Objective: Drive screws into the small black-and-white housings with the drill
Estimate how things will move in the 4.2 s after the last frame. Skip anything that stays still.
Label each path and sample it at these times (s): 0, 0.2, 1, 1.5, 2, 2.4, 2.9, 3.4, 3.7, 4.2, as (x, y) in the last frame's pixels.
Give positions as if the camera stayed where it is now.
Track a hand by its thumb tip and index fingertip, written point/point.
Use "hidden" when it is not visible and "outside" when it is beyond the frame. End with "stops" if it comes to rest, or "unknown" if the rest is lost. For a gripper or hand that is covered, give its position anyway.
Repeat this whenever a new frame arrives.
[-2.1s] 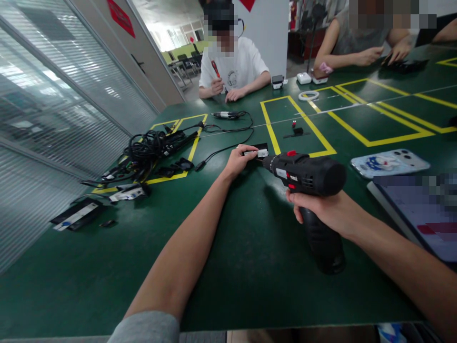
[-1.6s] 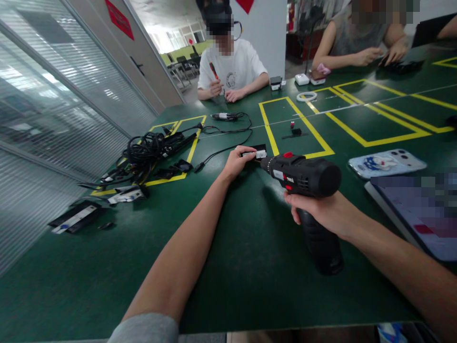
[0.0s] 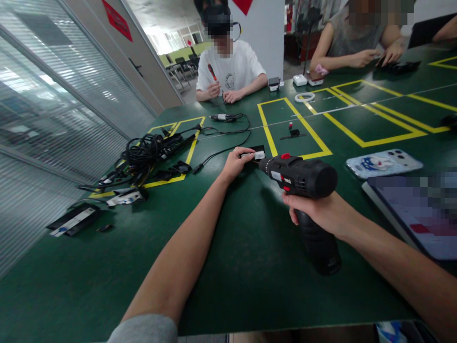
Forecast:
right hand: (282, 202)/(286, 206) (283, 202)/(286, 205) (282, 201)/(285, 203) (282, 201)/(284, 206) (282, 201)/(289, 212) (282, 201)/(289, 213) (283, 201)/(292, 216) (284, 202)/(291, 215) stops

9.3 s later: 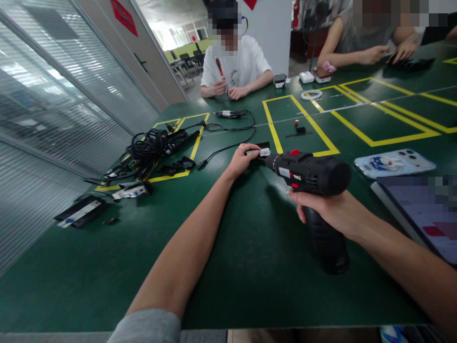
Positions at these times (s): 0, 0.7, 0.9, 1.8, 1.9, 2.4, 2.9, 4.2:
black cordless drill: (313, 179) (313, 179) (313, 179) (312, 179) (313, 178) (312, 179) (307, 182) (269, 236)
left hand: (257, 153)/(260, 150) (258, 153)/(260, 150) (257, 152)/(260, 150) (258, 153)/(260, 150) (258, 153)/(260, 150) (259, 155)/(260, 149) (260, 155)/(260, 150) (267, 159)/(269, 146)
right hand: (290, 198)/(294, 205) (291, 199)/(294, 207) (292, 200)/(297, 210) (291, 198)/(294, 206) (291, 198)/(295, 207) (291, 198)/(295, 205) (288, 199)/(286, 203) (263, 154)/(266, 133)

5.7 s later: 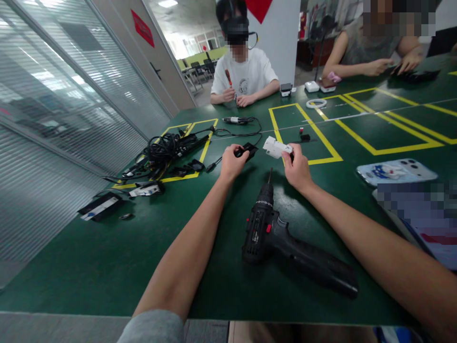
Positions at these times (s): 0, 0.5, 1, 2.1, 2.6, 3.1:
black housing shell: (246, 151) (122, 233) (91, 270) stops
white housing insert: (277, 149) (269, 157) (262, 168) hidden hidden (101, 251)
left hand: (248, 152)/(244, 150) (121, 232)/(116, 233) (158, 215)/(149, 190) unknown
right hand: (285, 153)/(285, 147) (276, 160)/(275, 154) (270, 171)/(267, 165) (270, 170)/(269, 167) (271, 170)/(268, 170) (276, 169)/(267, 167)

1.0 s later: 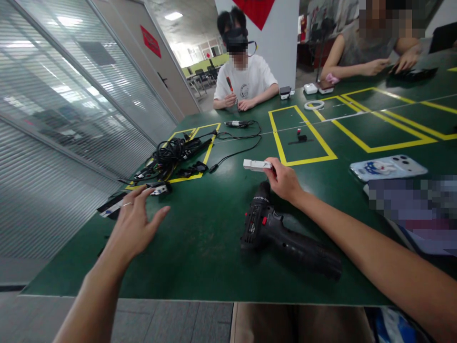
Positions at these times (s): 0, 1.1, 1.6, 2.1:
white housing insert: (257, 166) hidden hidden (117, 242)

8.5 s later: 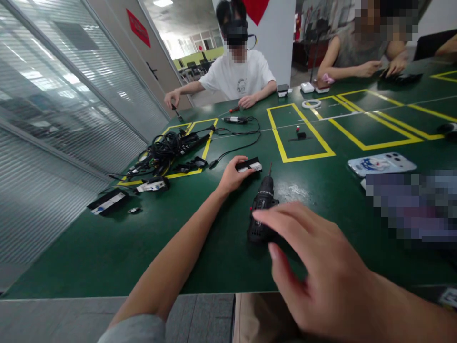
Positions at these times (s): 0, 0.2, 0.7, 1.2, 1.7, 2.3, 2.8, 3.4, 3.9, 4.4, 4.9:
black cordless drill: (266, 208) (266, 208) (267, 203) (300, 144) (295, 163) (295, 164) (290, 169) (293, 169) stops
black housing shell: (248, 164) (257, 154) stops
white housing insert: (252, 169) (260, 159) (263, 156) (262, 156) stops
left hand: (255, 170)/(250, 160) (264, 159)/(261, 156) (263, 159)/(261, 155) (262, 158)/(262, 154) (262, 158)/(261, 155) (262, 159)/(261, 155) (262, 161)/(259, 148) stops
right hand: (265, 233)/(259, 206) (267, 227)/(262, 196) (281, 225)/(269, 184) (287, 160)/(288, 164) (287, 185)/(286, 188) (285, 188)/(290, 195) (277, 194)/(279, 192) (281, 191)/(281, 195) (281, 191)/(283, 197) (282, 192)/(283, 198) (281, 192)/(284, 201)

